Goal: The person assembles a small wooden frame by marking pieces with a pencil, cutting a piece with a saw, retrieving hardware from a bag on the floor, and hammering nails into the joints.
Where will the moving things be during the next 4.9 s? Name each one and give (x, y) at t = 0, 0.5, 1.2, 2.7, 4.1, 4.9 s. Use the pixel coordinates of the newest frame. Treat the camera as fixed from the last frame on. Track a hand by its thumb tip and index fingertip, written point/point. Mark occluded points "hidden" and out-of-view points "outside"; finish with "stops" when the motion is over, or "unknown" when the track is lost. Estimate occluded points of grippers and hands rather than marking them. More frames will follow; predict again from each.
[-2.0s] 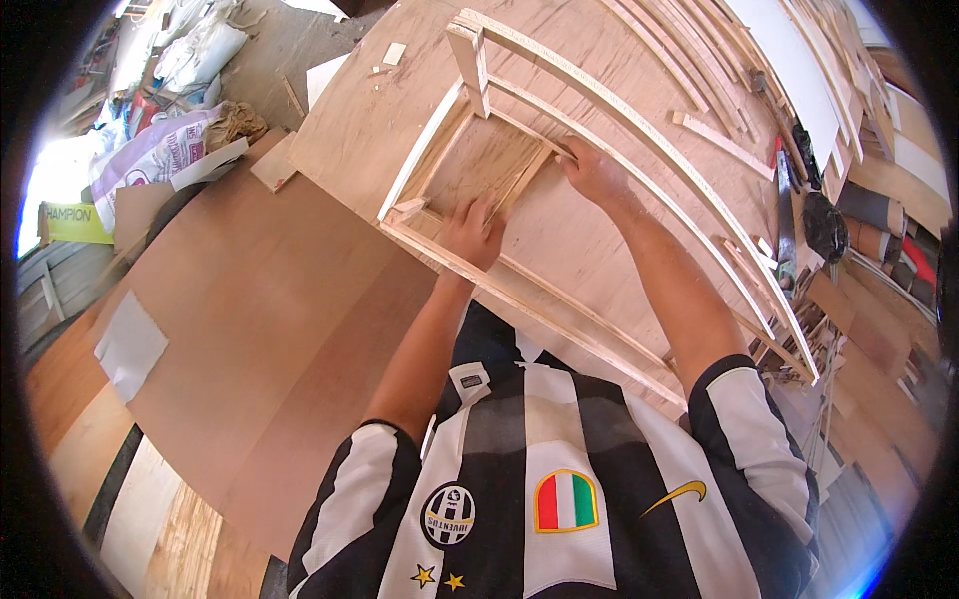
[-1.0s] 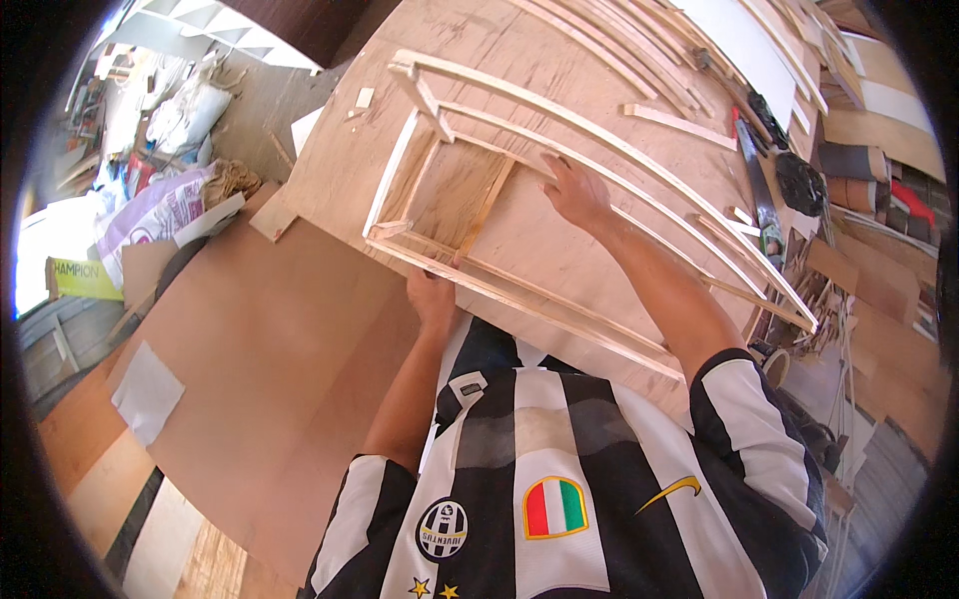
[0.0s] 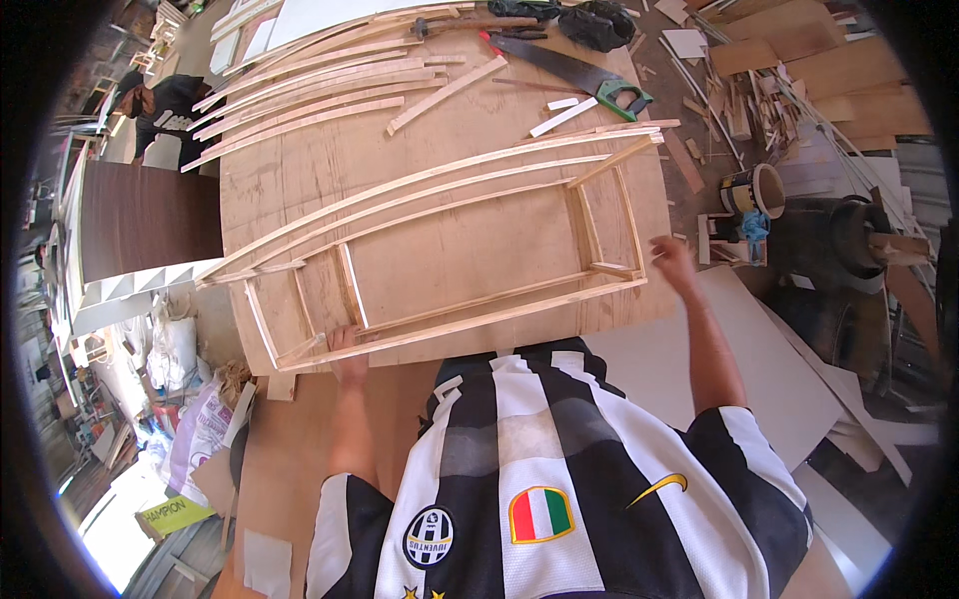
curved wooden frame with white-faced rails: (457, 252) (441, 251) (438, 247) (460, 269) (437, 270) (439, 265)
short wooden cross strut: (352, 286) (354, 282) (351, 287) (364, 332) hidden hidden
left hand: (373, 339)/(357, 329) (367, 335)/(355, 327) (362, 336)/(352, 332) (349, 354)/(331, 345) (393, 323)/(378, 300) (392, 310)/(385, 301)
right hand: (656, 256)/(652, 240) (600, 274)/(597, 262) (602, 298)/(601, 289) (651, 313)/(655, 314) (359, 345)/(353, 319) (358, 342)/(365, 321)

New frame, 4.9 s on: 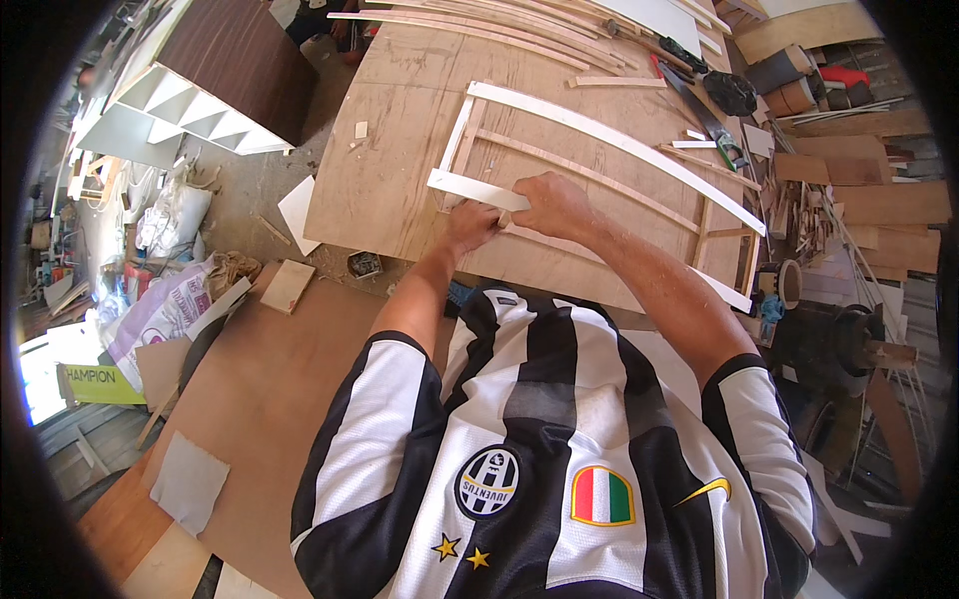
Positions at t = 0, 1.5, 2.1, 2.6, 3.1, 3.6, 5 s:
curved wooden frame with white-faced rails: (599, 195) (599, 195) (601, 196) (599, 196) (598, 195) (608, 193) (597, 216)
left hand: (502, 232)/(499, 220) (509, 223)/(501, 215) (511, 221)/(502, 214) (508, 224)/(500, 217) (507, 226)/(501, 208) (507, 230)/(487, 208) (543, 264)/(512, 262)
right hand: (515, 219)/(524, 206) (517, 218)/(511, 203) (515, 217)/(513, 205) (515, 217)/(515, 207) (516, 220)/(515, 210) (529, 228)/(527, 189) (724, 109)/(734, 101)

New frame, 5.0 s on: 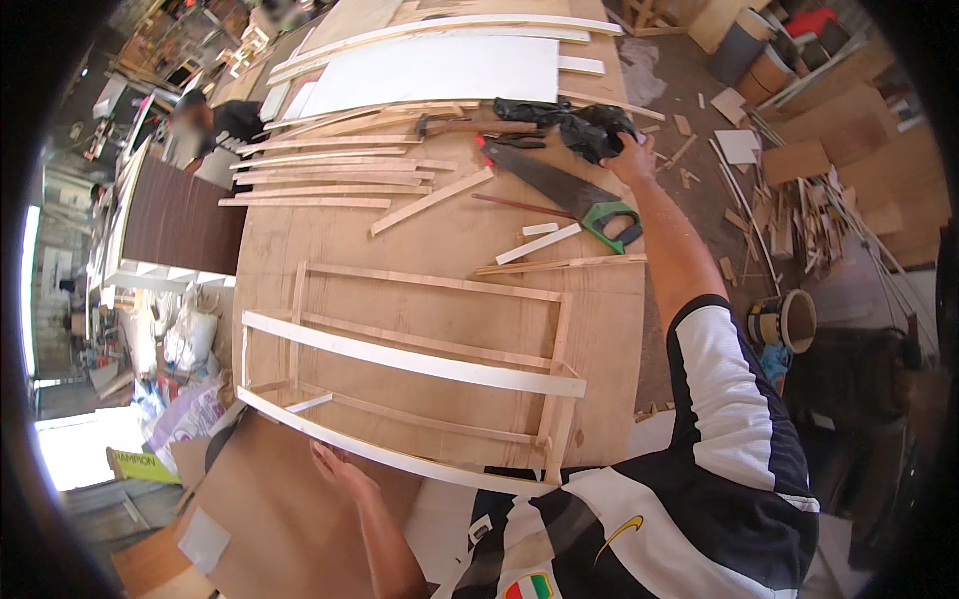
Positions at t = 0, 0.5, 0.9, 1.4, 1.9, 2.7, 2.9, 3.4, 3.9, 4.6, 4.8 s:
curved wooden frame with white-faced rails: (412, 374) (416, 383) (405, 374) (383, 374) (379, 378) (418, 386) (427, 378) (450, 376) (442, 353) (405, 364) (404, 361)
short wooden cross strut: (310, 403) (311, 402) (308, 403) (295, 382) (289, 376) (307, 400) (320, 403) (350, 411) (349, 395) (339, 404) (340, 402)
black plastic bag: (595, 132) (569, 114) (462, 183) (438, 230) (447, 227) (447, 227) (447, 227) (447, 227) (447, 227) (486, 228) (493, 227)
left hand: (317, 446)/(314, 437) (328, 448)/(330, 439) (319, 441)/(321, 432) (286, 429)/(287, 415) (298, 411)/(320, 400) (305, 412)/(312, 407) (308, 411)/(324, 400) (347, 414)/(370, 416) (318, 432)/(320, 425) (335, 409)/(326, 400) (336, 414)/(325, 403)
right hand: (607, 158)/(622, 138) (579, 75)/(576, 72) (485, 130)/(481, 130) (465, 207)/(468, 200) (534, 347)/(554, 347) (552, 400)/(558, 401) (566, 377)/(572, 379) (611, 350)/(616, 357) (573, 270)/(584, 263) (484, 219)/(486, 222) (478, 221)/(482, 223)

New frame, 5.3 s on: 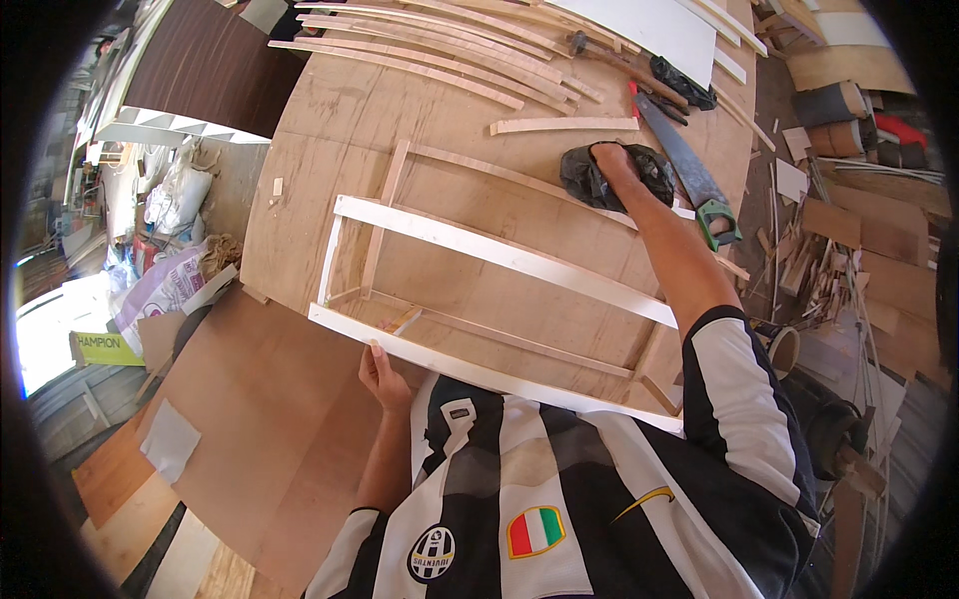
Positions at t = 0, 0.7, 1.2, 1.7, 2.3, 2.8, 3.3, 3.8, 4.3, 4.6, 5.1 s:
curved wooden frame with white-faced rails: (502, 292) (485, 300) (491, 311) (491, 325) stops
small metal nail: hidden hidden (513, 257) (401, 311) (389, 319) hidden hidden hidden hidden hidden hidden
left hand: (371, 347)/(382, 329) (389, 341)/(386, 322) (401, 333)/(398, 304) (415, 327)/(398, 305) (386, 311)/(405, 311) (401, 336)/(396, 314) (409, 324)/(400, 312) (411, 322)/(403, 315) stops
right hand: (595, 150)/(596, 152) (619, 130)/(619, 120) (506, 247)/(506, 234) (405, 315)/(402, 303) (398, 321)/(397, 315) (401, 319)/(409, 314) (400, 319)/(409, 314) (401, 316)/(405, 317) (399, 318)/(402, 317) (395, 321)/(400, 320) (403, 317)/(404, 317)

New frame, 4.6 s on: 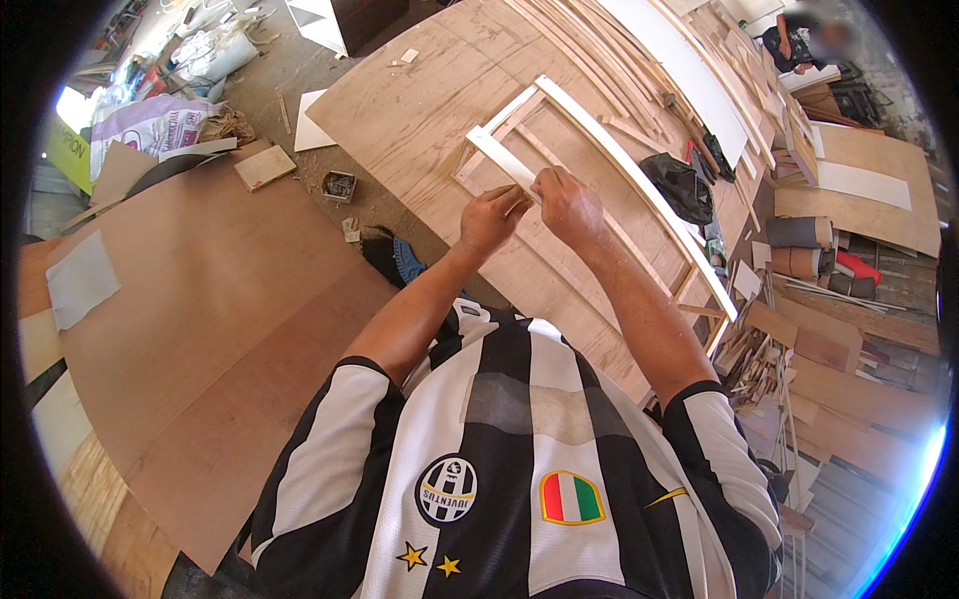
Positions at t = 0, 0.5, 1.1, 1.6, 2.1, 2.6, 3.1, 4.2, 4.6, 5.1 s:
curved wooden frame with white-faced rails: (605, 225) (605, 223) (602, 222) (611, 218) (635, 214) (643, 209) (617, 193) (621, 210) (613, 227) (610, 224)
short wooden cross strut: hidden hidden (510, 207) (526, 202) (543, 197) (562, 191) (550, 188) hidden hidden hidden
wooden-handled hammer: (688, 129) (688, 129) (688, 129) (688, 129) (688, 129) (688, 129) (682, 122) (596, 140) (543, 148) (580, 166)
small metal nail: hidden hidden hidden hidden (552, 173) hidden hidden (550, 192) (532, 183) (529, 180)
left hand: (531, 205)/(525, 197) (531, 204)/(526, 197) (526, 208)/(520, 196) (526, 205)/(519, 185) (556, 177)/(558, 171) (567, 169)/(567, 164) (535, 191)/(542, 184) (548, 194)/(547, 187) (531, 190)/(531, 180) (526, 187)/(524, 183)
right hand: (538, 186)/(544, 187) (539, 190)/(541, 189) (539, 193)/(540, 191) (532, 191)/(540, 192) (575, 175)/(573, 178) (644, 123)/(644, 128) (682, 133)/(687, 126) (586, 177)/(594, 182) (543, 186)/(557, 190) (566, 188)/(580, 195)

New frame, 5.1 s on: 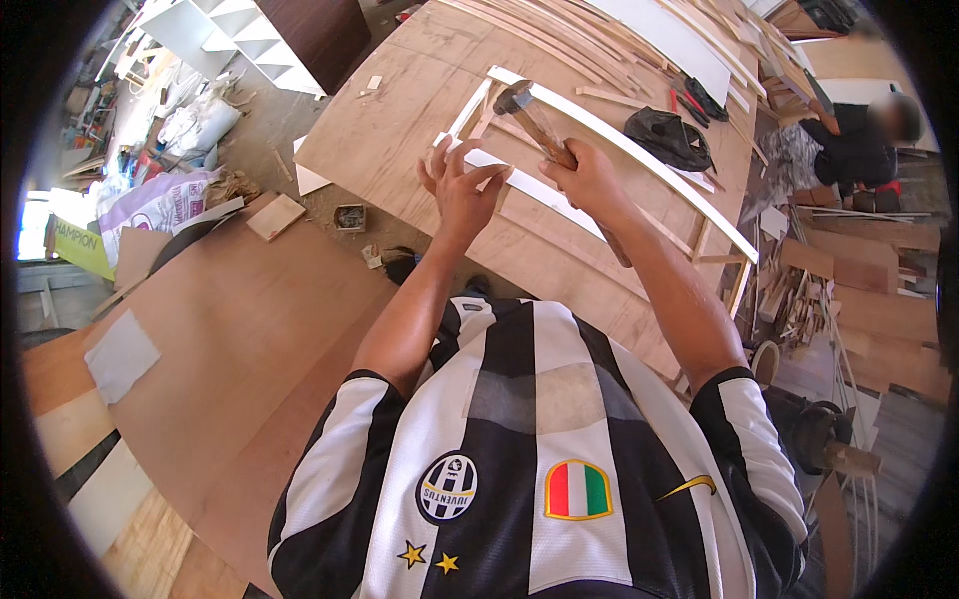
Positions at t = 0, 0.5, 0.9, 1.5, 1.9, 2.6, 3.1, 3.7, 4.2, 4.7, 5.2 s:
wooden-handled hammer: (547, 142) (553, 173) (559, 188) (558, 192) (560, 189) (556, 189) (556, 190) (572, 187) (572, 180) (573, 178) (562, 175)
left hand: (506, 177)/(503, 173) (504, 180)/(505, 174) (507, 181)/(508, 177) (509, 183)/(508, 181) (510, 182)/(508, 182) (509, 182)/(507, 182) (508, 182)/(507, 179) (514, 204)/(495, 181) (510, 194)/(494, 182) stops
right hand: (541, 167)/(559, 170) (558, 202)/(572, 191) (567, 219)/(577, 201) (566, 223)/(573, 203) (566, 221)/(572, 197) (566, 220)/(572, 194) (567, 220)/(572, 194) (581, 220)/(587, 202) (582, 215)/(588, 182) (588, 213)/(587, 177) (580, 206)/(575, 166)

